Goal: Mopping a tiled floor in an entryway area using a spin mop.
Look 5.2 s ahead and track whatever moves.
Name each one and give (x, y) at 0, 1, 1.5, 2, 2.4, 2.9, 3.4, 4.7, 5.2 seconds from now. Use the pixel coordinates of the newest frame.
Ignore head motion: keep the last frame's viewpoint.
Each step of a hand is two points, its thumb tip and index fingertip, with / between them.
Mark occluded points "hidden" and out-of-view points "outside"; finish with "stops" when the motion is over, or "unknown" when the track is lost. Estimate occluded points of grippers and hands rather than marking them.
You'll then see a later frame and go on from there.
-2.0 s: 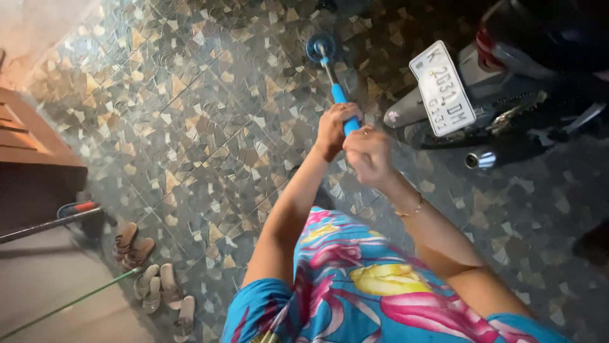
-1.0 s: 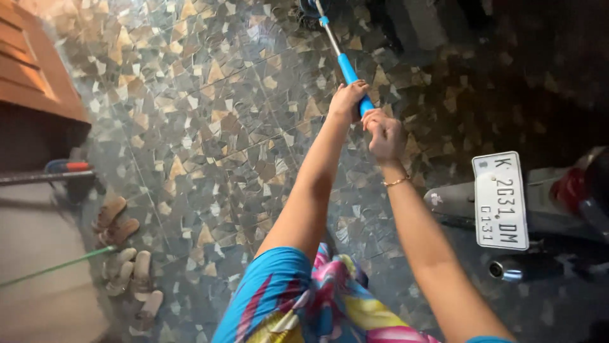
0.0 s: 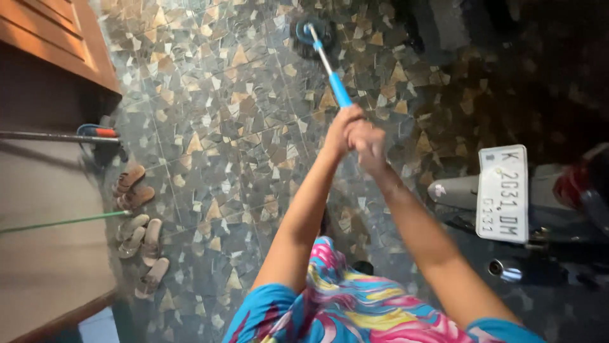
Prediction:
spin mop with blue handle: (332, 74) (289, 179) (265, 52) (235, 125) (205, 215) (191, 70) (160, 143) (108, 120) (35, 229)
left hand: (362, 127)/(362, 116) (350, 221)/(346, 217) (295, 97)/(295, 91) (281, 158)/(278, 156) (266, 235)/(264, 232) (226, 100)/(229, 102) (206, 167)/(210, 160) (175, 149)/(173, 143) (124, 230)/(123, 234)
right hand: (355, 138)/(355, 144) (332, 272)/(337, 270) (277, 109)/(280, 113) (248, 191)/(262, 192) (228, 323)/(232, 313) (201, 118)/(207, 123) (170, 200)/(180, 206) (127, 160)/(138, 176) outside/(32, 323)

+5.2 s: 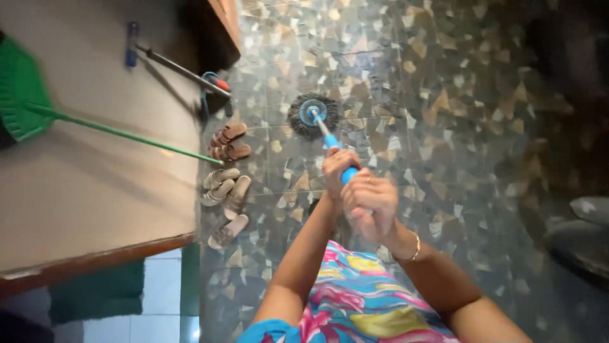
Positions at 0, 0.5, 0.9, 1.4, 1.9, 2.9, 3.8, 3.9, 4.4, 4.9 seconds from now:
spin mop with blue handle: (328, 136) (302, 36) (284, 72) (259, 155) (252, 40) (257, 254) (247, 296) (247, 339) outside (292, 279)
left hand: (363, 162)/(354, 166) (331, 82)/(326, 79) (324, 111)/(322, 105) (312, 179)/(306, 177) (287, 66)/(291, 66) (316, 263)/(310, 258) (278, 319)/(274, 310) outside outside (310, 295)/(305, 282)
right hand: (353, 210)/(357, 212) (320, 76)/(323, 96) (304, 108)/(318, 127) (286, 230)/(298, 229) (268, 64)/(269, 80) (291, 301)/(304, 326) outside outside outside (276, 340)/outside

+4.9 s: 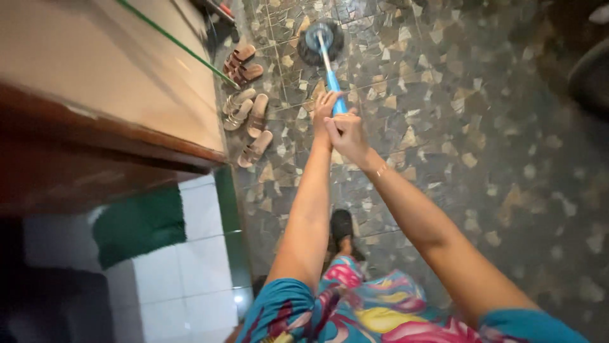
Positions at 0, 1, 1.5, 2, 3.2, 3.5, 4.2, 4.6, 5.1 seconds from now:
spin mop with blue handle: (330, 72) (423, 156) (387, 36) (428, 82) (468, 9) (498, 47) outside (558, 4) outside
left hand: (348, 106)/(341, 100) (455, 194)/(447, 187) (402, 91)/(402, 83) (431, 137)/(435, 127) (459, 66)/(466, 45) (488, 101)/(495, 81) outside (545, 57)/(548, 56) (582, 82)/(581, 63)
right hand: (326, 118)/(336, 130) (477, 243)/(459, 242) (386, 93)/(393, 104) (432, 142)/(441, 158) (471, 64)/(477, 77) (500, 102)/(509, 116) outside (568, 68)/(574, 77) (602, 73)/(604, 89)

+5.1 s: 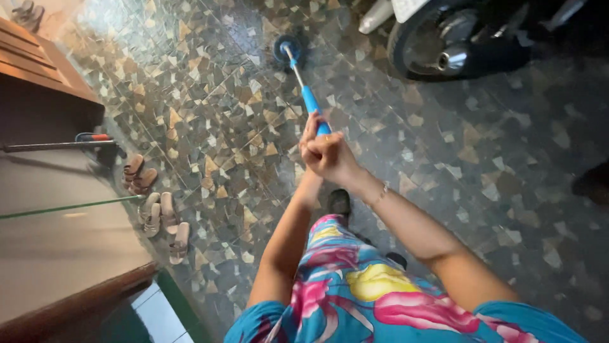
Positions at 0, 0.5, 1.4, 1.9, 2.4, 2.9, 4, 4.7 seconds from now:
spin mop with blue handle: (304, 89) (378, 169) (350, 71) (422, 162) (399, 83) (461, 196) (489, 235) outside
left hand: (332, 133)/(320, 120) (420, 216)/(416, 212) (368, 114)/(367, 97) (447, 219)/(448, 216) (404, 146)/(405, 130) (480, 251)/(479, 226) (486, 259)/(491, 255) outside
right hand: (304, 151)/(316, 159) (421, 262)/(421, 265) (362, 132)/(370, 138) (455, 258)/(455, 268) (405, 155)/(408, 162) (492, 273)/(498, 283) (521, 330)/(515, 328) outside

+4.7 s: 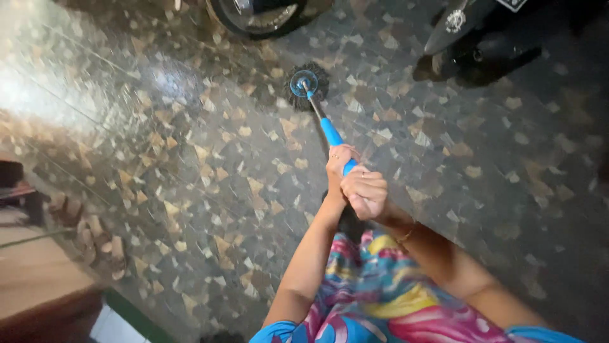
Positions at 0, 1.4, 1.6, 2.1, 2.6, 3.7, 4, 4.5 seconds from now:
spin mop with blue handle: (324, 119) (393, 29) (410, 62) (426, 55) outside outside (421, 38) (379, 162)
left hand: (358, 159)/(355, 160) (410, 75)/(410, 61) (421, 117)/(421, 105) (431, 115)/(427, 107) (420, 56)/(425, 39) (429, 53)/(433, 44) (428, 94)/(425, 90) (438, 208)/(426, 199)
right hand: (350, 192)/(350, 195) (404, 71)/(411, 82) (414, 122)/(419, 131) (424, 127)/(423, 136) (408, 50)/(411, 50) (414, 43)/(412, 52) (416, 91)/(413, 102) (461, 247)/(465, 252)

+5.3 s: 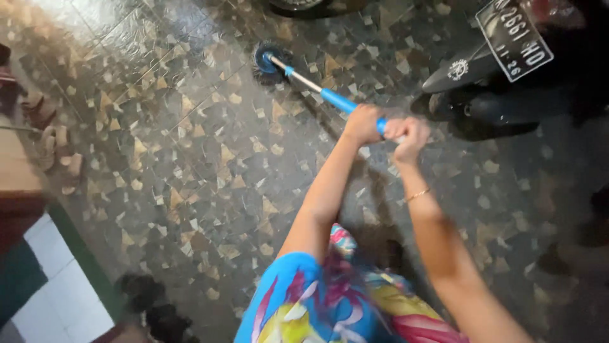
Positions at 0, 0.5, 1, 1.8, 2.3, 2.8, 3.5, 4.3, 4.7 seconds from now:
spin mop with blue handle: (323, 92) (298, 149) (222, 48) (256, 155) (191, 88) (197, 134) (157, 144) (139, 214) (126, 164)
left hand: (381, 136)/(380, 124) (349, 174)/(345, 176) (240, 59)/(246, 61) (304, 173)/(300, 169) (241, 111)/(239, 105) (252, 147)/(248, 139) (201, 155)/(201, 157) (198, 224)/(194, 217) (204, 166)/(199, 160)
right hand: (408, 119)/(403, 134) (355, 202)/(361, 213) (241, 69)/(250, 77) (287, 191)/(301, 202) (223, 114)/(225, 122) (247, 157)/(246, 167) (185, 186)/(194, 190) (169, 260)/(184, 264) (153, 195)/(183, 195)

